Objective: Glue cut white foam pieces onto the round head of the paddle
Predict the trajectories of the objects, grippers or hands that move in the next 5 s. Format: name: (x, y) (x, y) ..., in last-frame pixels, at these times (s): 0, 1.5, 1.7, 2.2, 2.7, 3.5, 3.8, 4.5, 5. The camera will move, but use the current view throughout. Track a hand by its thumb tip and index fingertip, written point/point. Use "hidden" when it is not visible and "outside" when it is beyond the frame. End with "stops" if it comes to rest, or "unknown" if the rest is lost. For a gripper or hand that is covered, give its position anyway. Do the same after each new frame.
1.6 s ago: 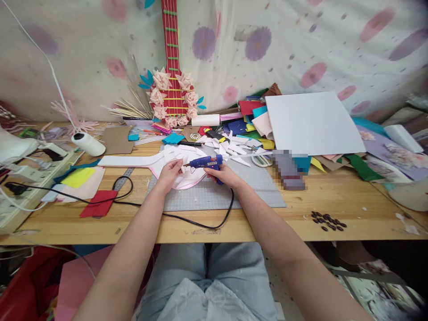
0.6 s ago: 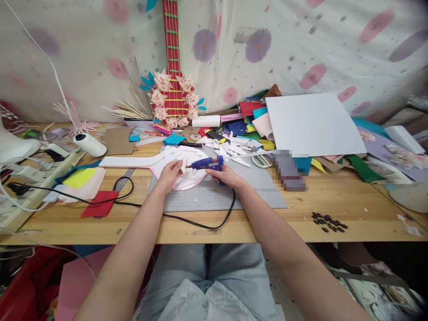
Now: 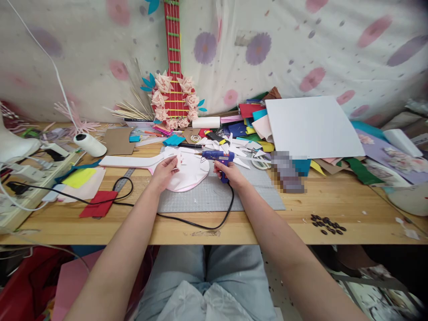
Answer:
blue hot glue gun: (220, 156) (223, 155) (224, 154) (224, 154) (224, 154) (229, 153) (235, 150) (246, 150) (246, 150)
white foam paddle with pink edge: (170, 166) (170, 166) (170, 166) (170, 166) (170, 166) (168, 166) (171, 167) (172, 161) (178, 172)
left hand: (179, 158)/(179, 157) (168, 185)/(172, 186) (163, 184)/(172, 178) (163, 184)/(169, 183) (164, 183)/(168, 186) (144, 171)/(145, 153) (150, 170)/(150, 153) (156, 170)/(151, 152) (192, 157)/(184, 149)
right hand: (214, 162)/(216, 167) (218, 159)/(219, 165) (218, 159)/(219, 165) (218, 158)/(219, 164) (218, 159)/(219, 164) (224, 154)/(222, 161) (231, 150)/(228, 156) (241, 147)/(238, 154) (240, 146)/(238, 154)

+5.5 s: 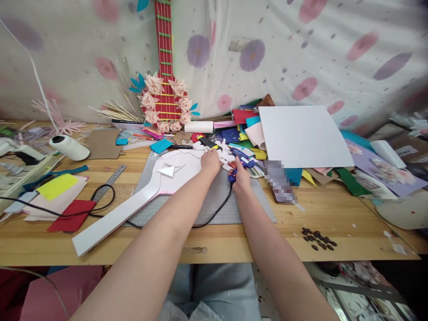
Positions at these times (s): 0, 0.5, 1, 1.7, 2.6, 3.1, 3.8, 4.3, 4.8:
blue hot glue gun: (241, 159) (233, 157) (204, 169) (205, 169) (204, 170) (210, 166) (225, 161) stops
small white foam piece: hidden (190, 155) (176, 170) (176, 170) (178, 172) (171, 167) (165, 189) (165, 186) (171, 186)
left hand: (222, 163)/(216, 153) (192, 147)/(191, 148) (171, 163)/(177, 164) (171, 164)/(178, 168) (175, 167)/(179, 168) (169, 162)/(171, 164) (170, 199)/(173, 188) (164, 187)/(167, 174) (166, 183)/(172, 188)
right hand: (236, 154)/(234, 162) (225, 156)/(223, 163) (197, 175)/(201, 179) (198, 175)/(205, 179) (197, 177)/(207, 184) (203, 172)/(205, 178) (218, 162)/(216, 168) stops

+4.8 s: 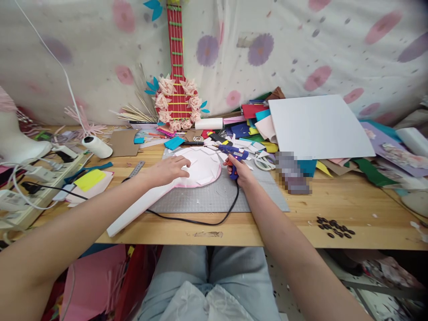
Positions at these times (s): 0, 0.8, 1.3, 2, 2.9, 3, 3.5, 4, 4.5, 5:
blue hot glue gun: (236, 152) (235, 153) (223, 158) (222, 158) (223, 157) (224, 157) (230, 154) (235, 153) (252, 150) (254, 149)
left hand: (182, 175)/(188, 179) (192, 182)/(193, 173) (182, 182)/(195, 175) (184, 185)/(197, 179) (188, 188)/(199, 176) (187, 180)/(194, 169) (179, 189)/(181, 182) (183, 181)/(183, 177) (203, 158)/(203, 163) (227, 165)/(224, 156)
right hand: (229, 155)/(227, 161) (228, 154)/(227, 161) (216, 161)/(217, 165) (216, 162)/(218, 165) (216, 161)/(218, 165) (218, 160)/(219, 163) (223, 157)/(224, 162) (228, 153)/(227, 160) (247, 148)/(245, 155) (247, 146)/(245, 154)

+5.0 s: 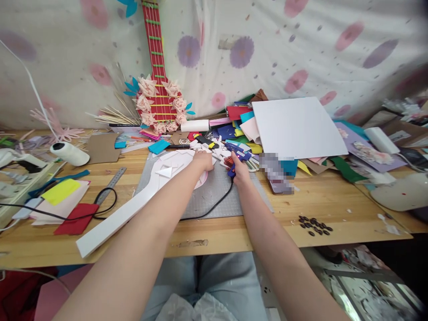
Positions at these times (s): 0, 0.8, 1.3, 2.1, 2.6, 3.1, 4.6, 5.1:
blue hot glue gun: (238, 152) (226, 154) (211, 161) (211, 161) (212, 161) (209, 163) (224, 155) (225, 155)
small white foam piece: (213, 160) (188, 154) (185, 164) (185, 165) (181, 163) (182, 165) (158, 173) (167, 179)
left hand: (213, 168)/(210, 159) (184, 147)/(190, 154) (178, 160)/(185, 162) (180, 162)/(186, 165) (173, 161)/(179, 165) (179, 163)/(181, 165) (165, 184)/(159, 164) (172, 194)/(171, 170)
right hand: (231, 149)/(230, 157) (220, 155)/(218, 161) (206, 166)/(206, 170) (205, 165)/(208, 172) (207, 166)/(213, 173) (203, 169)/(207, 175) (218, 157)/(218, 163) (218, 157)/(216, 163)

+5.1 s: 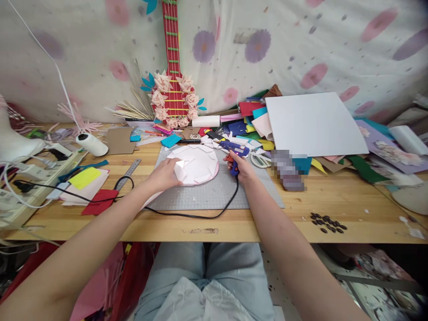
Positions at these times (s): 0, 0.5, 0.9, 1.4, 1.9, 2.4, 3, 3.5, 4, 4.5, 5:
blue hot glue gun: (236, 149) (236, 149) (235, 150) (235, 150) (235, 150) (236, 149) (235, 149) (235, 149) (236, 148) (257, 147) (263, 147)
left hand: (183, 185)/(182, 162) (175, 186)/(181, 162) (176, 187)/(181, 165) (179, 186)/(182, 165) (179, 188)/(181, 165) (176, 181)/(179, 163) (178, 183)/(182, 166) (178, 182)/(182, 163) (173, 165)/(175, 154) (212, 158)/(208, 161) (235, 165)/(242, 162)
right hand: (229, 150)/(227, 157) (229, 151)/(227, 157) (228, 150)/(226, 157) (228, 151)/(227, 157) (228, 151)/(226, 157) (228, 151)/(227, 157) (229, 151)/(227, 157) (228, 151)/(227, 157) (229, 150)/(228, 156) (251, 143)/(251, 150) (257, 143)/(256, 150)

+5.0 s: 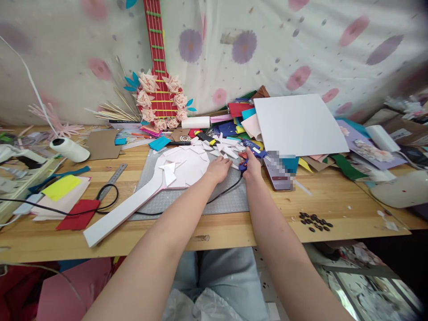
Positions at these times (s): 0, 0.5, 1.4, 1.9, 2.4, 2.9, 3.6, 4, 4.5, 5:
blue hot glue gun: (252, 149) (262, 146) (218, 161) (219, 156) (218, 160) (219, 164) (239, 148) stops
triangular white foam piece: hidden (222, 152) (190, 166) (193, 167) (191, 167) (189, 165) (195, 149) (198, 155) (199, 155) (193, 157)
left hand: (225, 167)/(233, 163) (223, 154)/(224, 152) (189, 160)/(193, 161) (192, 162)/(195, 166) (188, 160)/(192, 164) (185, 158)/(189, 161) (197, 153)/(197, 151) (196, 160)/(196, 163) (194, 162)/(198, 158) (183, 154)/(188, 154)
right hand: (246, 145)/(246, 152) (257, 140)/(252, 149) (214, 169)/(219, 173) (213, 161)/(220, 169) (215, 168)/(218, 171) (217, 173)/(220, 175) (233, 149)/(231, 155) stops

